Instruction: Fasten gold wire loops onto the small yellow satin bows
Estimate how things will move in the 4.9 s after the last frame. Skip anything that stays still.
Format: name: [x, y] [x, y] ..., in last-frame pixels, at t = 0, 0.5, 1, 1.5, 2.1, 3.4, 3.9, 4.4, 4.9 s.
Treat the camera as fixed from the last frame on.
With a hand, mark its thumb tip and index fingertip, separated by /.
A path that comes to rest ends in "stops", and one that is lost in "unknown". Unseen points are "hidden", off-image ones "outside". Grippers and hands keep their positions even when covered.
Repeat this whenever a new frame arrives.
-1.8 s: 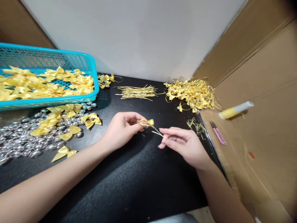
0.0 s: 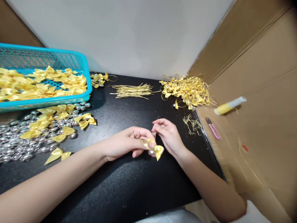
small yellow satin bow with gold wire loop: [155, 149] [159, 156] [151, 132] [150, 130] [151, 130] [152, 130] [152, 131] stops
left hand: [156, 147]/[153, 148] [159, 155]/[157, 161] [152, 133]/[148, 136] [150, 130]/[145, 134] [150, 129]/[147, 132] [152, 129]/[147, 135] stops
right hand: [153, 125]/[154, 125] [158, 122]/[158, 121] [164, 133]/[161, 134] [161, 135]/[157, 139] [163, 135]/[157, 138] [161, 134]/[157, 138] [161, 134]/[157, 140] [160, 134]/[156, 139] [158, 132]/[156, 134]

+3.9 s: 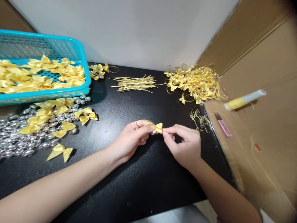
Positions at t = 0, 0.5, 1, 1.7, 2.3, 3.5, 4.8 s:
small yellow satin bow with gold wire loop: [157, 128] [158, 129] [158, 129] [156, 124] [152, 123] [154, 127] [155, 123]
left hand: [158, 128]/[153, 134] [159, 129]/[154, 134] [157, 129]/[153, 131] [156, 123]/[152, 125] [153, 123]/[151, 125] [154, 126]/[152, 130] [155, 125]/[153, 122]
right hand: [167, 132]/[162, 138] [166, 131]/[161, 137] [163, 129]/[162, 131] [158, 139]/[158, 142] [161, 135]/[155, 132] [183, 125]/[184, 126] [161, 131]/[158, 132]

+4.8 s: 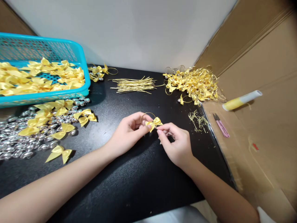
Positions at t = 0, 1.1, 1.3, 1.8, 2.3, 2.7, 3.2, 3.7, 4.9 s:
left hand: [154, 126]/[152, 123] [155, 131]/[151, 126] [154, 130]/[151, 126] [154, 128]/[151, 127] [154, 129]/[149, 129] [154, 130]/[148, 132] [154, 132]/[150, 134] [155, 128]/[149, 130] [150, 130]/[149, 133]

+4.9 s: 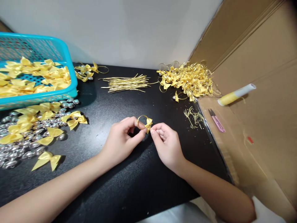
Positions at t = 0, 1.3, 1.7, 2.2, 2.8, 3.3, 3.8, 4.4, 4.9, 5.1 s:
left hand: [144, 130]/[143, 133] [143, 127]/[143, 130] [143, 126]/[143, 130] [143, 126]/[142, 130] [144, 126]/[144, 131] [148, 127]/[145, 127] [147, 125]/[145, 130] stops
right hand: [151, 130]/[151, 135] [151, 131]/[151, 134] [151, 130]/[150, 135] [151, 130]/[150, 135] [151, 130]/[150, 134] [152, 128]/[151, 132] [151, 130]/[151, 131] [153, 129]/[151, 126] [164, 123]/[161, 125] [179, 116]/[176, 118]

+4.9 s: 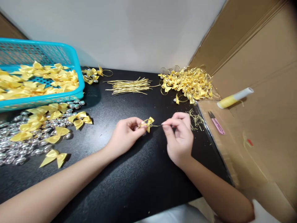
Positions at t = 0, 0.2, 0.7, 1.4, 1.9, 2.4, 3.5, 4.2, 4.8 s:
small yellow satin bow with gold wire loop: [149, 124] [149, 124] [149, 127] [154, 132] [154, 141] [150, 131] [151, 127] [150, 129] [149, 130]
left hand: [149, 129]/[146, 132] [148, 128]/[145, 132] [147, 131]/[144, 134] [152, 129]/[151, 124] [158, 141]/[151, 140] [154, 130]/[155, 121] [154, 131]/[154, 135] [153, 131]/[151, 137] [152, 129]/[151, 134]
right hand: [165, 124]/[162, 126] [179, 117]/[177, 119] [172, 119]/[173, 120] [165, 122]/[166, 123] [164, 120]/[164, 121] [157, 128]/[156, 131] [153, 131]/[154, 130] [152, 130]/[155, 130] [152, 128]/[155, 131]

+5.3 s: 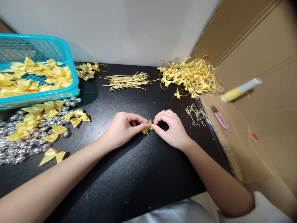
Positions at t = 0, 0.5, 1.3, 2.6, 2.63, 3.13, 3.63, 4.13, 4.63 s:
left hand: [150, 126]/[149, 126] [149, 124]/[152, 128] [150, 126]/[145, 130] [149, 127]/[143, 129] [149, 127]/[143, 129] [152, 130]/[148, 132] [153, 129]/[146, 127] [151, 120]/[146, 120] [150, 112]/[145, 115]
right hand: [153, 125]/[156, 127] [154, 125]/[156, 128] [153, 127]/[155, 128] [152, 125]/[153, 129] [152, 125]/[152, 128] [154, 124]/[153, 126] [154, 123]/[153, 125] [158, 122]/[155, 119] [211, 111]/[214, 112]

